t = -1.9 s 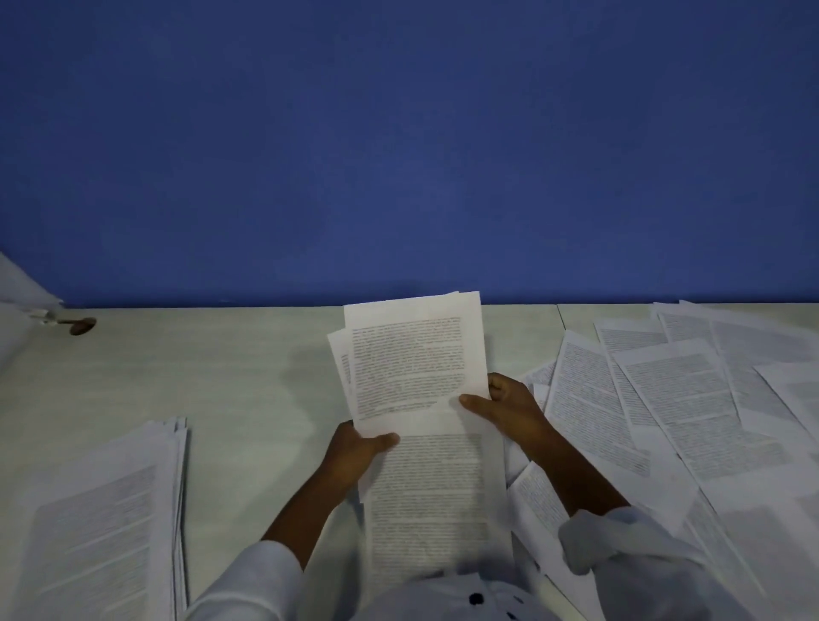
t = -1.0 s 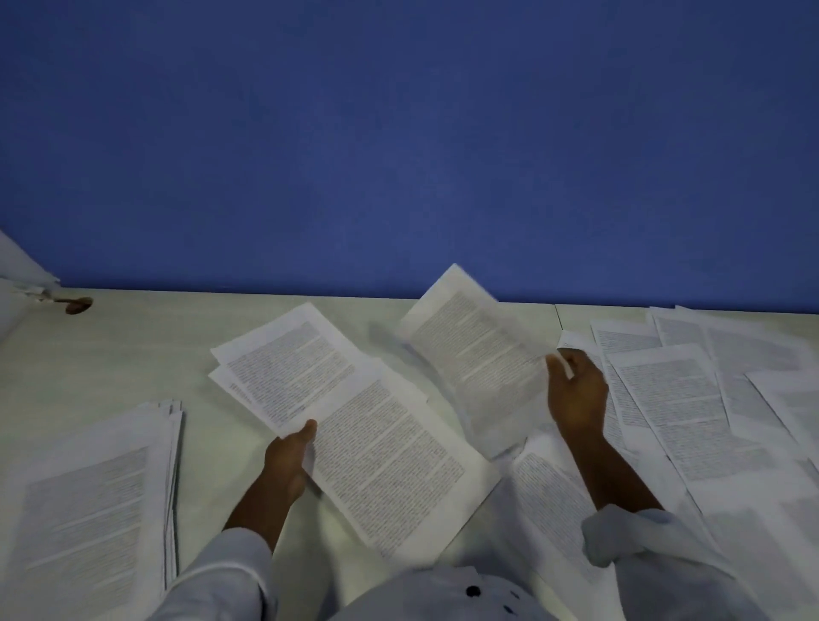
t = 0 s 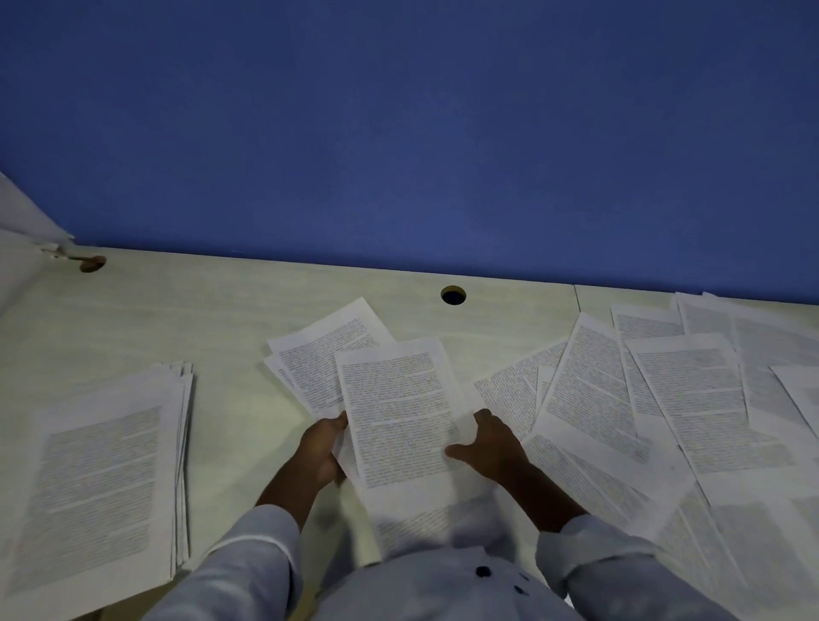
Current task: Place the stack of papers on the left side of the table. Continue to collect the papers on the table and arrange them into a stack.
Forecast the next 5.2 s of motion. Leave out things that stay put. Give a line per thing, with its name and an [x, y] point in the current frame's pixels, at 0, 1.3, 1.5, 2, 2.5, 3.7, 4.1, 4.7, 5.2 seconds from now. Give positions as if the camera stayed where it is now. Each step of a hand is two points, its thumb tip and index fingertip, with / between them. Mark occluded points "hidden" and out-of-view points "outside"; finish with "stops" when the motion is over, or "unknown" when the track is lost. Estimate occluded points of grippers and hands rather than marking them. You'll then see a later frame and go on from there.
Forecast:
bunch of printed papers: [384, 429] [396, 424] [398, 380] [404, 300] [416, 281] [315, 444] [199, 482] [100, 502] hidden
printed sheet of paper: [403, 423] [393, 401] [396, 357] hidden hidden hidden hidden hidden hidden
left hand: [352, 412]/[365, 412] [372, 427]/[369, 415] [366, 390]/[370, 373] [368, 311]/[359, 292] [388, 293]/[371, 280] [280, 471]/[284, 452] [139, 539]/[140, 524] [9, 553]/[13, 543] [238, 462]/[241, 446]
right hand: [443, 448]/[473, 420] [456, 425]/[453, 425] [460, 371]/[474, 363] [465, 336]/[467, 341] [514, 307]/[469, 316] [359, 424]/[355, 415] [243, 464]/[241, 452] [194, 492]/[197, 491] [378, 471]/[371, 479]

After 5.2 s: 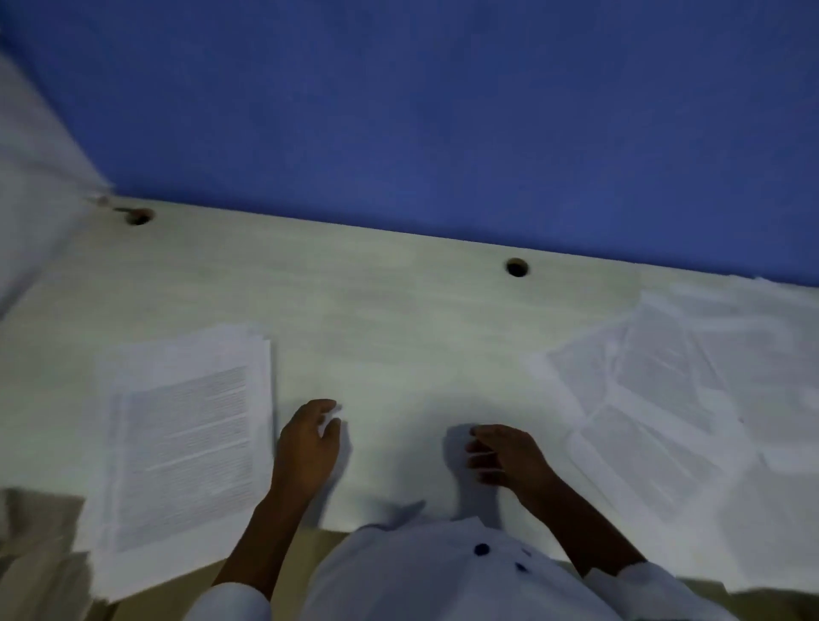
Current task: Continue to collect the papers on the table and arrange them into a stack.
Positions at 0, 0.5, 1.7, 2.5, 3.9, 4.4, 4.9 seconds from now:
bunch of printed papers: [640, 410] [640, 410] [647, 403] [647, 413] [657, 412] [665, 415] [623, 372]
left hand: [335, 421]/[335, 406] [510, 423]/[509, 406] [649, 376]/[609, 384] [665, 392]/[630, 389] [670, 419]/[627, 380] [685, 394]/[657, 388] [618, 360]/[605, 351]
right hand: [477, 435]/[470, 442] [652, 483]/[656, 479] [727, 461]/[742, 458] [732, 456]/[746, 456] [739, 461]/[760, 468] [739, 458]/[756, 468] [752, 427]/[756, 456]

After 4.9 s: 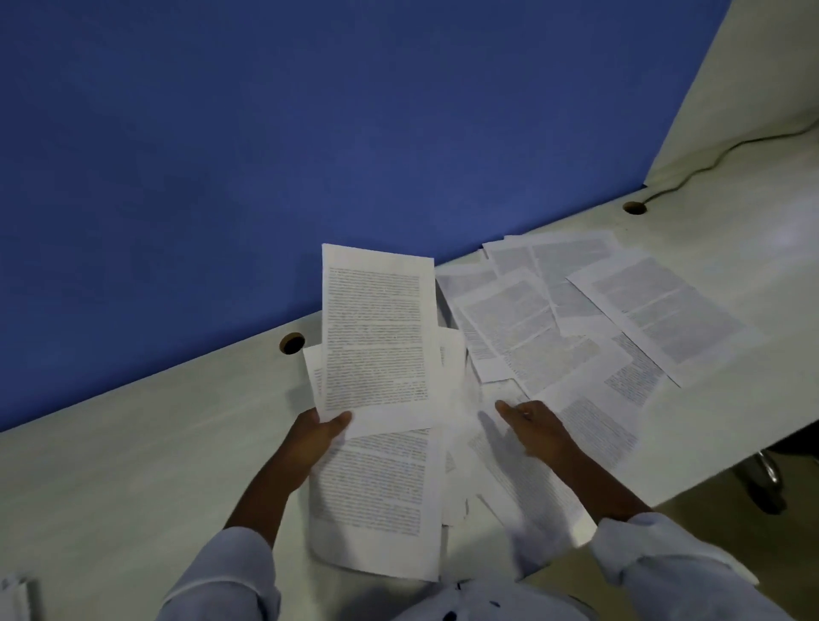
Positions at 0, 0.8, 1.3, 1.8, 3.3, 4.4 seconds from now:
thick stack of printed papers: [13, 602] [13, 602] [13, 602] [13, 602] [13, 602] outside
bunch of printed papers: [380, 410] [323, 440] [232, 290] [264, 374] outside outside
left hand: [351, 413]/[351, 403] [288, 442]/[281, 421] [186, 346]/[178, 316] [219, 389]/[209, 364] outside outside
right hand: [495, 401]/[512, 425] [347, 413]/[351, 392] [397, 351]/[374, 357] [385, 353]/[364, 364] [151, 616]/[144, 607] outside

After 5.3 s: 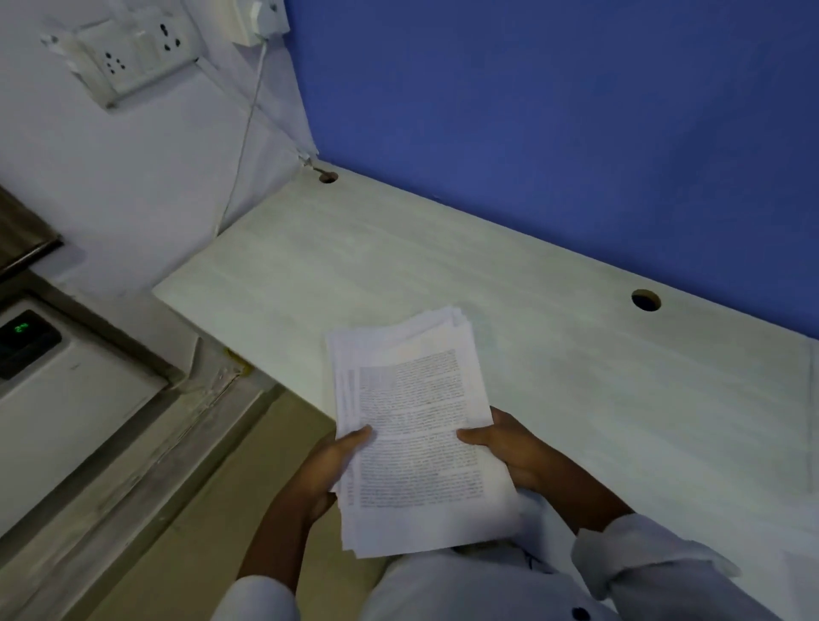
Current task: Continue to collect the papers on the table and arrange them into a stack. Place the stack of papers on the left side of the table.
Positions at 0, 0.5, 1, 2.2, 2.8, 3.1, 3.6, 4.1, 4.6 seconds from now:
thick stack of printed papers: [416, 433] [551, 344] [648, 265] [561, 393] stops
bunch of printed papers: outside outside outside outside outside outside outside outside [792, 440]
left hand: [379, 426]/[381, 425] [508, 346]/[511, 328] [659, 288]/[650, 245] [700, 436]/[709, 429] outside outside outside outside [795, 438]/[756, 409]
right hand: [455, 439]/[446, 415] [608, 378]/[613, 365] outside/[735, 359] outside/[810, 566] outside outside outside outside outside

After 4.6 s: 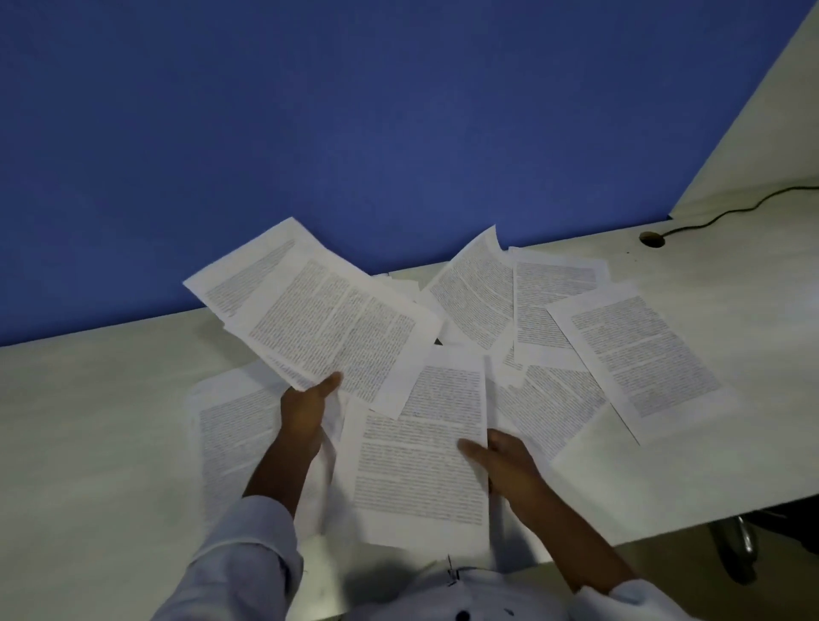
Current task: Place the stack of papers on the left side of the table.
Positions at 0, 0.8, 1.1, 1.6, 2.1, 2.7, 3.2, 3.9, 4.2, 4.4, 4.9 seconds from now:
bunch of printed papers: [365, 371] [327, 456] [313, 455] [292, 453] [335, 444] [368, 438] [372, 413] [354, 254] [382, 347] [391, 365] [423, 421]
printed sheet of paper: hidden [422, 408] [447, 341] [382, 398] [346, 463] [383, 485] [386, 464] hidden hidden hidden hidden
left hand: [343, 378]/[330, 368] [295, 480]/[301, 467] [283, 483]/[288, 465] [283, 471]/[289, 461] [294, 457]/[298, 429] [344, 446]/[345, 418] [346, 400]/[336, 379] [337, 308]/[311, 288] [342, 344]/[317, 331] [331, 368]/[310, 344] [358, 410]/[362, 390]
right hand: [459, 443]/[456, 436] [459, 416]/[459, 419] [489, 360]/[493, 361] [432, 403]/[429, 412] [398, 425]/[417, 410] [401, 416]/[404, 392] [404, 406]/[405, 373] [502, 326]/[457, 331] [499, 313]/[458, 330] [503, 334]/[463, 355] [495, 392]/[461, 394]

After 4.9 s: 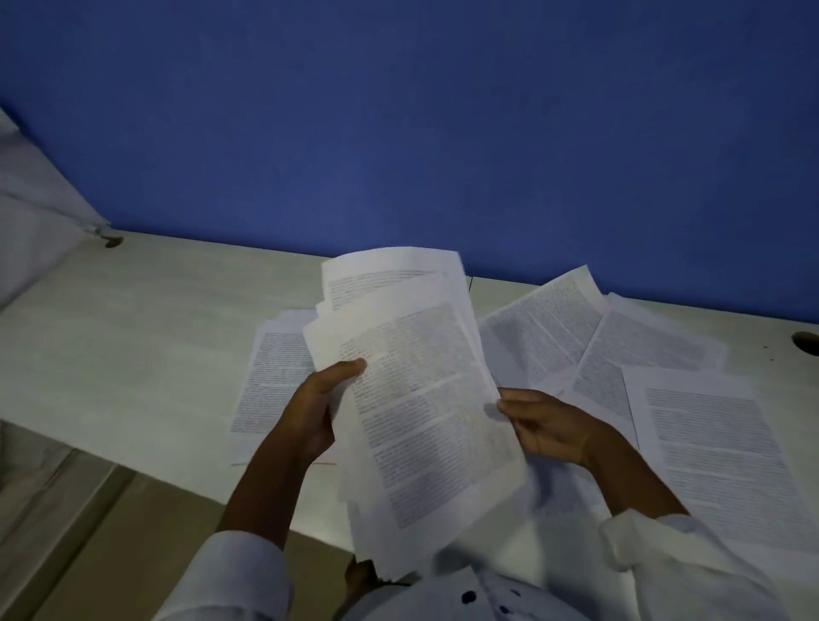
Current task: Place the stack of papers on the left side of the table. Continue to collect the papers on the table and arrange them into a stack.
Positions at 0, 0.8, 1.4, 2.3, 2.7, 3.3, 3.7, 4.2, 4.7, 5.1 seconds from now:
bunch of printed papers: [416, 403] [448, 431] [409, 417] [380, 446] [356, 391] [300, 381] [291, 384] hidden hidden hidden
left hand: [364, 367]/[379, 355] [406, 448]/[414, 431] [373, 414]/[385, 393] [354, 428]/[359, 413] [327, 390]/[334, 370] [260, 390]/[272, 379] [232, 395]/[233, 382] [319, 378]/[323, 364] [435, 410]/[438, 394] [460, 397]/[457, 383]
right hand: [490, 407]/[467, 400] [488, 410]/[476, 402] [424, 285]/[456, 245] [382, 374]/[406, 342] [380, 365]/[386, 362] [340, 375]/[340, 367] [341, 396]/[355, 384] [439, 450]/[454, 441] [558, 437]/[576, 427] [535, 397]/[585, 390]

